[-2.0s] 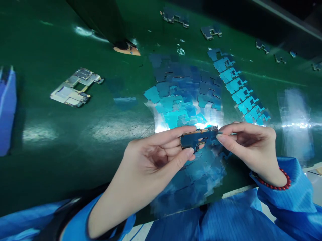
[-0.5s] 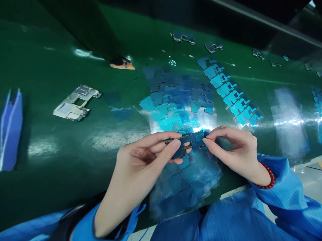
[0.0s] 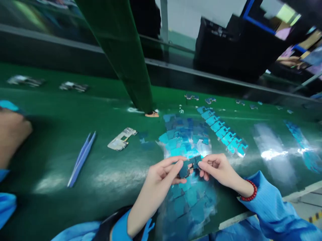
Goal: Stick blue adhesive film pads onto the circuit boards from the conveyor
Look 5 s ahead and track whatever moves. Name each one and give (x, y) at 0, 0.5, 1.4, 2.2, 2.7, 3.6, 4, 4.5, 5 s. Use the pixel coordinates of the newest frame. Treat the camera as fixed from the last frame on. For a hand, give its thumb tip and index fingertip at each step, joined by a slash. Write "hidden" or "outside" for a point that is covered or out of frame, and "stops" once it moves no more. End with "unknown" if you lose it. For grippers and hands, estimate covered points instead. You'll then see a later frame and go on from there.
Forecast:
circuit board with blue film: (190, 166) (180, 97) (200, 103) stops
circuit board with silver shields: (122, 139) (122, 139) (122, 139) (122, 139) (122, 139) (122, 139) (122, 139) (128, 136) (190, 163)
blue adhesive film pad: hidden hidden (200, 145) (185, 156) (190, 150) (196, 161) (198, 162) (204, 161) (202, 159)
left hand: (188, 161)/(187, 159) (172, 151)/(174, 148) (186, 160)/(186, 163) (188, 158)/(193, 160) (183, 155)/(187, 161) (185, 163)/(185, 170) (159, 146)/(160, 135) (131, 138)/(128, 135) (191, 169)/(190, 156)
right hand: (197, 166)/(201, 176) (184, 93)/(185, 93) (200, 167)/(195, 156) (195, 165)/(190, 159) (200, 170)/(190, 167) (203, 157)/(199, 151) (208, 162)/(209, 162) (217, 161)/(217, 160) (213, 157)/(214, 157)

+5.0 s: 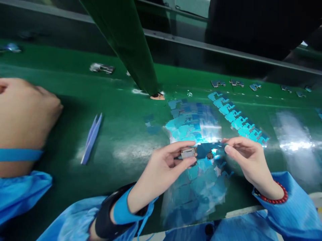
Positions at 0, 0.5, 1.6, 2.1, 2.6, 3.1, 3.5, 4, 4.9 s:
blue adhesive film pad: (210, 149) (203, 152) (199, 154) stops
left hand: (197, 159)/(197, 145) (195, 155)/(194, 147) (193, 164)/(198, 144) (193, 166)/(197, 144) (192, 164)/(197, 144) (193, 164)/(198, 144) (195, 161)/(196, 144) (196, 157)/(195, 145) (193, 154)/(195, 147)
right hand: (223, 148)/(224, 148) (218, 151)/(219, 150) (213, 153)/(215, 152) (213, 153)/(215, 152) (212, 152)/(214, 152) (213, 152)/(214, 152) (212, 153)/(214, 152) (211, 153)/(213, 153) (211, 152)/(213, 156)

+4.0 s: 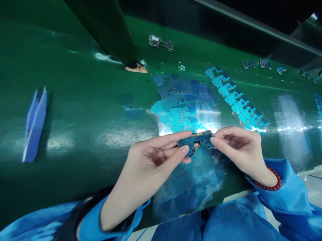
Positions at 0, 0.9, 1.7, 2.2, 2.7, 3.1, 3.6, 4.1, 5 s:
circuit board with silver shields: (195, 142) (197, 144) (195, 148) (219, 33) (240, 39) (256, 43) stops
blue adhesive film pad: (195, 142) (197, 144) (195, 148) (219, 33) (240, 39) (256, 43) stops
circuit board with silver shields: (139, 24) (139, 24) (139, 24) (139, 24) (139, 24) (153, 27) (163, 60) (168, 64) (168, 64)
circuit board with silver shields: (161, 44) (161, 44) (161, 44) (161, 44) hidden hidden hidden (212, 42) (139, 104)
left hand: (193, 147)/(191, 132) (190, 144)/(191, 135) (193, 143)/(190, 131) (154, 117)/(159, 108) (155, 117)/(163, 116) (155, 118)/(162, 119) (160, 120)/(167, 122) (155, 116)/(160, 116) (145, 111)/(140, 93)
right hand: (211, 141)/(214, 141) (211, 141)/(214, 145) (205, 147)/(206, 145) (217, 41)/(217, 55) (187, 45)/(188, 37) (163, 42)/(163, 33) (175, 60)/(178, 55) (204, 46)/(207, 47) (199, 132)/(194, 125)

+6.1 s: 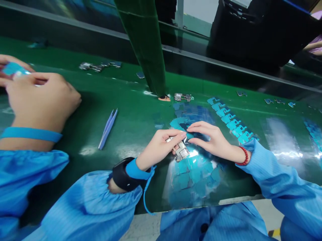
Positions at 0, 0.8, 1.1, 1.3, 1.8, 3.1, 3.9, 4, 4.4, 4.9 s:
circuit board with silver shields: (179, 147) (178, 146) (178, 145) (169, 137) (174, 148) (192, 141) (197, 146) stops
blue adhesive film pad: (186, 129) (195, 133) (207, 132) (203, 133) (199, 134) (208, 146) (202, 143) (202, 143) (200, 143) (199, 143)
left hand: (188, 135)/(183, 146) (185, 135)/(187, 139) (186, 134)/(186, 141) (178, 128)/(178, 133) (183, 137)/(181, 144) (193, 141)/(193, 137) (195, 147)/(199, 135) (194, 147)/(199, 136) (196, 149)/(199, 138) (197, 153)/(199, 136)
right hand: (190, 142)/(187, 134) (202, 134)/(203, 136) (210, 125)/(211, 128) (201, 126)/(204, 128) (198, 127)/(196, 125) (220, 143)/(221, 142) (213, 141)/(215, 140) (213, 142)/(215, 140) (210, 143)/(213, 140) (210, 142)/(212, 140)

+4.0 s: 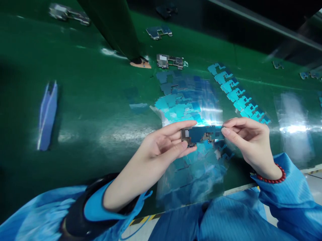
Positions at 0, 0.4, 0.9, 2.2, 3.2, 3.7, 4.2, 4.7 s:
blue adhesive film pad: (205, 133) (203, 134) (201, 134) (199, 135) stops
left hand: (195, 141)/(200, 123) (197, 143)/(200, 125) (198, 148)/(201, 124) (198, 148)/(200, 125) (197, 147)/(199, 126) (197, 143)/(198, 125) (198, 142)/(199, 127) (198, 139)/(197, 129)
right hand: (220, 131)/(224, 128) (217, 133)/(221, 129) (216, 131)/(219, 129) (215, 132)/(217, 130) (216, 131)/(217, 130) (215, 133)/(217, 130) (214, 135)/(215, 131) (213, 135)/(215, 132)

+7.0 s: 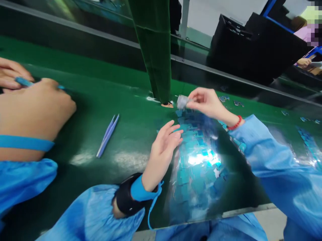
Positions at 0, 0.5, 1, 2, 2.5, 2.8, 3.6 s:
circuit board with silver shields: (185, 102) (172, 131) (171, 168) (171, 171) (170, 165) (171, 170) (193, 148)
blue adhesive film pad: hidden hidden (194, 143) (205, 125) (195, 131) (189, 142) (215, 145)
left hand: (179, 132)/(177, 125) (170, 124)/(169, 121) (189, 139)/(192, 146) (191, 144)/(192, 147) (184, 133)/(183, 142) (191, 143)/(178, 155) (190, 144)/(192, 140)
right hand: (186, 106)/(188, 103) (197, 147)/(193, 138) (204, 149)/(197, 143) (210, 120)/(204, 126) (206, 129)/(201, 130) (193, 152)/(189, 139) (227, 145)/(226, 146)

